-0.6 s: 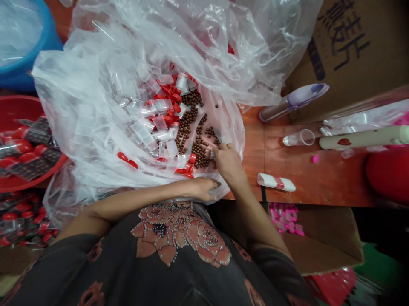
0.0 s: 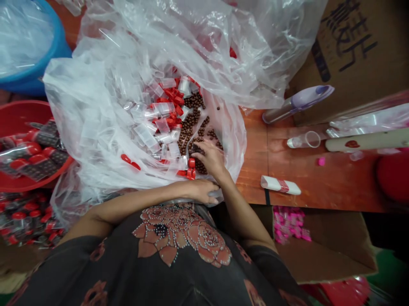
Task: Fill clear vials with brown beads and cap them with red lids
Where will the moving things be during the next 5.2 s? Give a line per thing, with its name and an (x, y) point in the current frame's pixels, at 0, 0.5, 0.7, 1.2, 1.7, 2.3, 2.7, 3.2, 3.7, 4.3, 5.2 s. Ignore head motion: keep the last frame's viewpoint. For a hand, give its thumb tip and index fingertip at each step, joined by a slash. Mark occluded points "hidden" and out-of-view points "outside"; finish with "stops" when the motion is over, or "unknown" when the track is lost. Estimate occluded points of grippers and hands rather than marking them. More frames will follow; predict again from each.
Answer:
clear plastic vial: (195, 149) (194, 150) (191, 148) (179, 147) (173, 142) (166, 138) (166, 140) (167, 145) (179, 148) (186, 158) (189, 160)
red vial lid: hidden hidden hidden hidden hidden (191, 163) (194, 166) (200, 158) (210, 147) (186, 149) (194, 153)
left hand: (217, 203)/(218, 194) (195, 160)/(196, 146) (195, 158)/(197, 145) (184, 159)/(186, 143) (177, 151)/(177, 136) (169, 148)/(169, 134) (167, 148)/(168, 135) (168, 154)/(169, 140) (181, 158)/(181, 144) (189, 167)/(192, 157) (189, 167)/(193, 156)
right hand: (194, 153)/(192, 143) (197, 152)/(201, 141) (200, 148)/(198, 142) (200, 151)/(196, 146) (198, 155)/(195, 149) (192, 166)/(191, 159) (194, 169)/(192, 161) (204, 174)/(201, 169) (210, 154)/(208, 147) (195, 157)/(193, 148) (198, 158)/(199, 149)

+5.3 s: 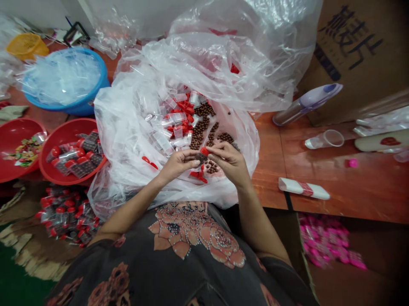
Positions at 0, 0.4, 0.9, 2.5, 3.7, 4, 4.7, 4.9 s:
clear plastic vial: (201, 157) (199, 159) (193, 165) hidden hidden hidden hidden hidden
red vial lid: (204, 151) (201, 153) (196, 155) hidden hidden hidden hidden hidden
clear plastic vial: hidden hidden hidden hidden (201, 153) (201, 154) (199, 148) (191, 148)
left hand: (200, 163)/(203, 154) (200, 164)/(201, 155) (195, 148)/(202, 153) (104, 116)/(113, 114) (197, 158)/(200, 157) (194, 154)/(202, 152) (202, 156)/(203, 146) (193, 155)/(194, 144)
right hand: (209, 155)/(206, 147) (199, 167)/(198, 149) (196, 172)/(204, 149) (189, 147)/(180, 145) (210, 158)/(202, 154) (204, 158)/(199, 151) (213, 145)/(210, 142) (207, 141)/(203, 136)

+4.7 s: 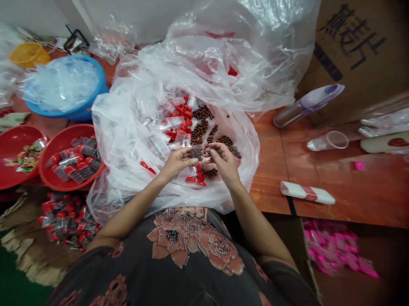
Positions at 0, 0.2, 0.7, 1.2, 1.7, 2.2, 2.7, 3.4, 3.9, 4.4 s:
clear plastic vial: (196, 153) (188, 154) (158, 147) (161, 149) (166, 151) (165, 155) (179, 163) (183, 164) (184, 172) (181, 175)
red vial lid: hidden hidden hidden hidden (178, 144) (185, 148) (187, 156) (189, 160) (185, 161) (181, 166)
left hand: (199, 161)/(201, 151) (190, 161)/(191, 149) (164, 149)/(163, 144) (167, 151)/(165, 142) (166, 157)/(167, 142) (168, 158)/(170, 150) (185, 167)/(188, 157) (190, 167)/(189, 155) (180, 152)/(189, 149) unknown
right hand: (210, 150)/(208, 146) (205, 145)/(201, 141) (185, 130)/(183, 127) (182, 136)/(178, 136) (175, 145)/(173, 148) (183, 145)/(180, 137) (191, 160)/(191, 156) (194, 159)/(191, 149) (180, 177)/(181, 152) (174, 181)/(179, 166)

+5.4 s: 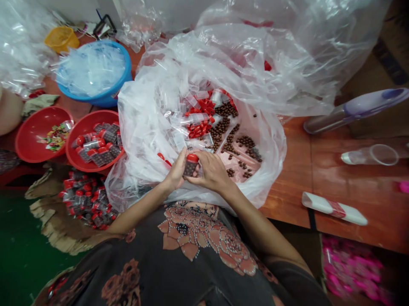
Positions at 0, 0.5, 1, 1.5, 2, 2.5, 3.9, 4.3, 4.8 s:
clear plastic vial: (190, 167) (178, 163) hidden hidden hidden hidden hidden hidden hidden
red vial lid: (192, 157) (179, 154) hidden hidden hidden hidden hidden hidden hidden
clear plastic vial: hidden hidden (214, 136) (238, 155) (230, 147) (232, 149) (193, 138) (188, 135) (185, 133)
left hand: (187, 145)/(204, 152) (179, 143)/(188, 142) unknown
right hand: (186, 175)/(191, 155) (190, 168)/(191, 147) (213, 139)/(213, 131) (241, 159)/(236, 152) (231, 150)/(228, 144) (230, 149)/(233, 139) (222, 150)/(217, 146) (216, 141)/(210, 138) (214, 123)/(212, 120)

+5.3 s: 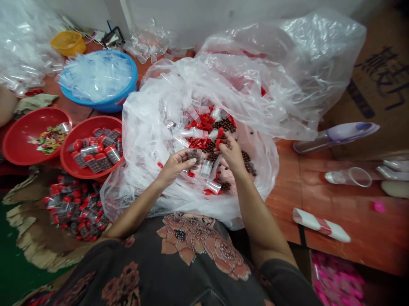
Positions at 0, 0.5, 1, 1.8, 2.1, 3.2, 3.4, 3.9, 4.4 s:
clear plastic vial: (194, 156) (202, 170) (207, 181) (207, 183) (207, 182) (213, 184) (211, 182) (203, 180) (201, 183)
red vial lid: (219, 138) (228, 160) (215, 170) (207, 174) (207, 173) (214, 173) (215, 170) (206, 169) (205, 172)
left hand: (196, 161)/(198, 154) (206, 176)/(208, 164) (210, 189)/(214, 178) (211, 192)/(213, 189) (210, 188)/(212, 180) (213, 179)/(215, 178) (209, 169)/(215, 173) (203, 152)/(223, 167) (206, 163)/(216, 170)
right hand: (218, 145)/(217, 132) (224, 167)/(222, 153) (218, 175)/(216, 164) (216, 181)/(212, 172) (211, 184)/(209, 170) (202, 187)/(216, 167) (206, 185)/(217, 165) (197, 189)/(205, 166) (198, 188)/(212, 164)

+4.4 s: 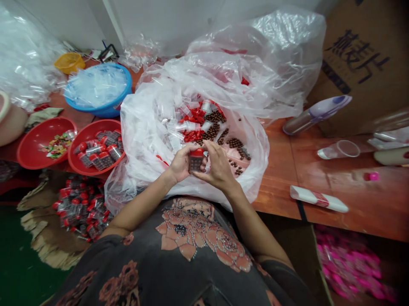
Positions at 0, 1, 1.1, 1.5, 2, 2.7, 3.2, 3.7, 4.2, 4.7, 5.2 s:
clear plastic vial: hidden (210, 171) (211, 171) (216, 169) (222, 156) (229, 139) (222, 141) (216, 139) (213, 148) (202, 150) (198, 157)
left hand: (197, 145)/(207, 150) (92, 123)/(110, 128) unknown
right hand: (194, 170)/(201, 143) (219, 160)/(216, 160) (215, 167)/(215, 167) (210, 172)/(211, 164) (220, 156)/(222, 147) (232, 142)/(227, 137) (224, 145)/(219, 138) (214, 145)/(211, 136) (218, 148)/(218, 142) (218, 169)/(214, 169) (212, 172)/(208, 174)

